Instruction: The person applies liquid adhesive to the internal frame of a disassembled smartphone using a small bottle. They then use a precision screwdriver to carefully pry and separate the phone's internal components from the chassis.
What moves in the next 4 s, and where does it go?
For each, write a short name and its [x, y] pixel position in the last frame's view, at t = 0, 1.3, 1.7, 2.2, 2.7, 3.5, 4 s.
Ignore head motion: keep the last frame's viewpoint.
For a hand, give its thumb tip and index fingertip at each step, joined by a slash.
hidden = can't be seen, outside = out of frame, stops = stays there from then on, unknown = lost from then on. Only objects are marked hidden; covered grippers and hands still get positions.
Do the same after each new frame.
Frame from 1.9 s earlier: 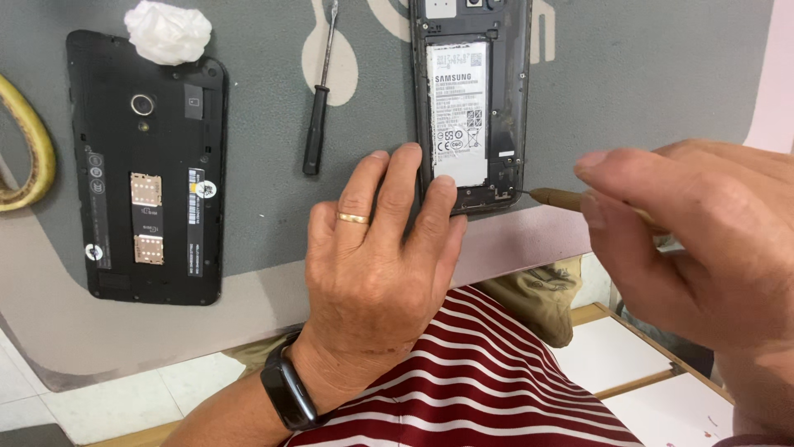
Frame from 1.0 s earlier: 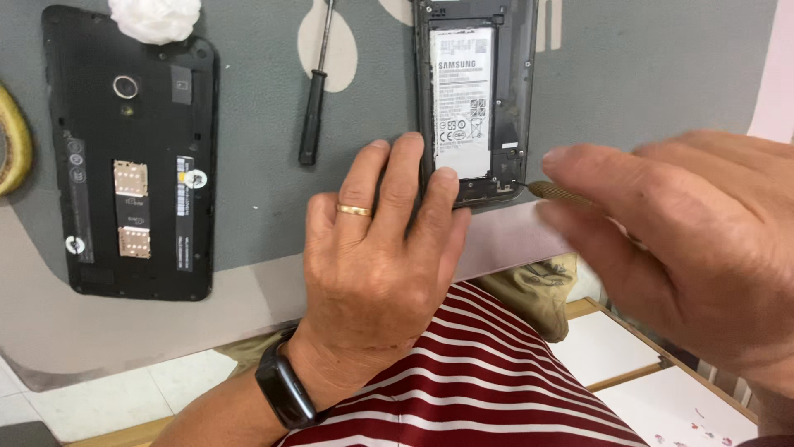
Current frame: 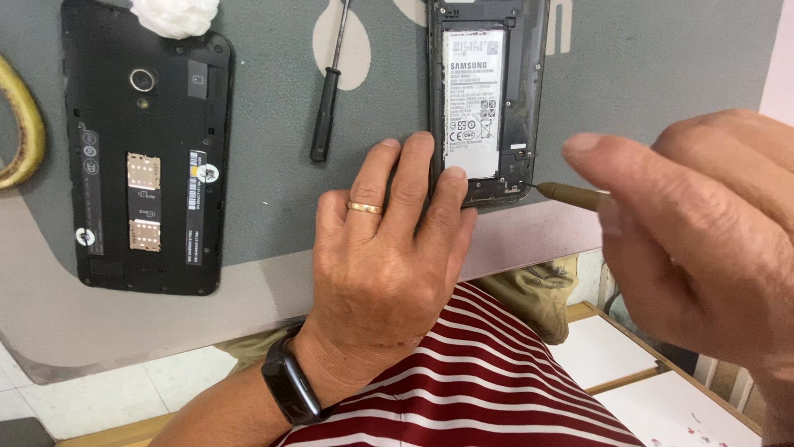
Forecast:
gold precision screwdriver: [588, 200] [586, 198] [584, 200] [583, 202] [576, 203] [562, 201] [556, 196]
right hand: [630, 174]/[581, 144] [616, 190]/[585, 151] [616, 190]/[583, 154] [615, 188]/[583, 162] [603, 193]/[571, 170] [585, 186]/[566, 157] [573, 189]/[561, 155]

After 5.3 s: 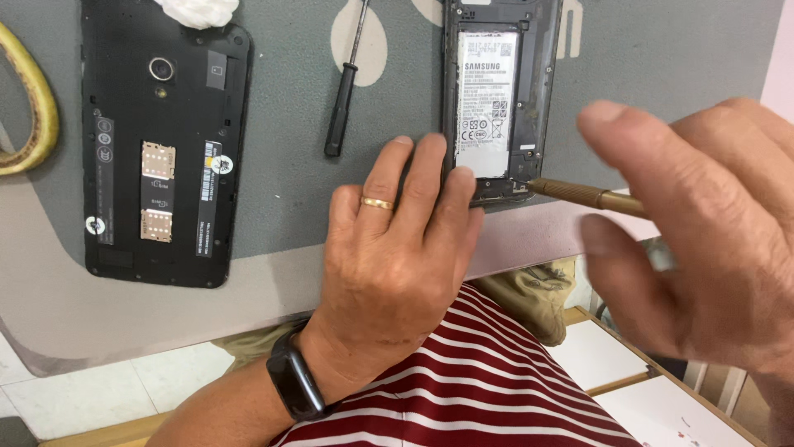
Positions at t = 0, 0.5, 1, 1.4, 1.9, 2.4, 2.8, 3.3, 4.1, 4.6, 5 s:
gold precision screwdriver: [598, 199] [593, 199] [577, 196] [581, 200] [579, 210] [562, 203] [558, 204] [507, 190] [519, 197] [512, 196] [533, 202]
left hand: [475, 196]/[463, 176] [457, 208]/[450, 198] [457, 208]/[451, 196] [458, 210]/[452, 196] [449, 211]/[450, 197] [454, 216]/[451, 196] [446, 221]/[451, 196] [445, 220]/[444, 199] stops
right hand: [604, 204]/[591, 125] [609, 197]/[585, 123] [596, 186]/[590, 143] [579, 188]/[583, 145] [597, 213]/[599, 167] [573, 200]/[580, 151] [572, 202]/[578, 157] [577, 194]/[517, 192] [577, 189]/[531, 166] [549, 199]/[526, 183] [574, 186]/[523, 155]

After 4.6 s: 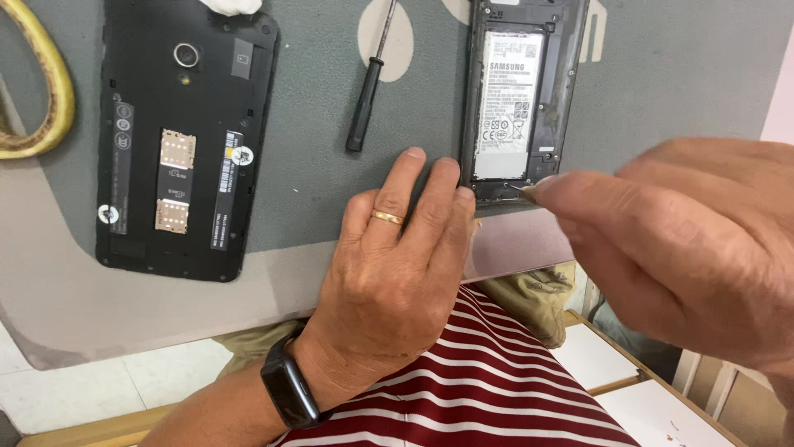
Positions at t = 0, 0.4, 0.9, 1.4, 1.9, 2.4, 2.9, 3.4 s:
gold precision screwdriver: [533, 195] [555, 201] [552, 201] [562, 203] [551, 201] [534, 205] [504, 200] hidden
right hand: [571, 199]/[549, 182] [596, 186]/[548, 153] [593, 189]/[547, 160] [607, 196]/[561, 152] [578, 200]/[559, 162] [606, 190]/[547, 185] [539, 219]/[521, 194] [553, 204]/[490, 203]

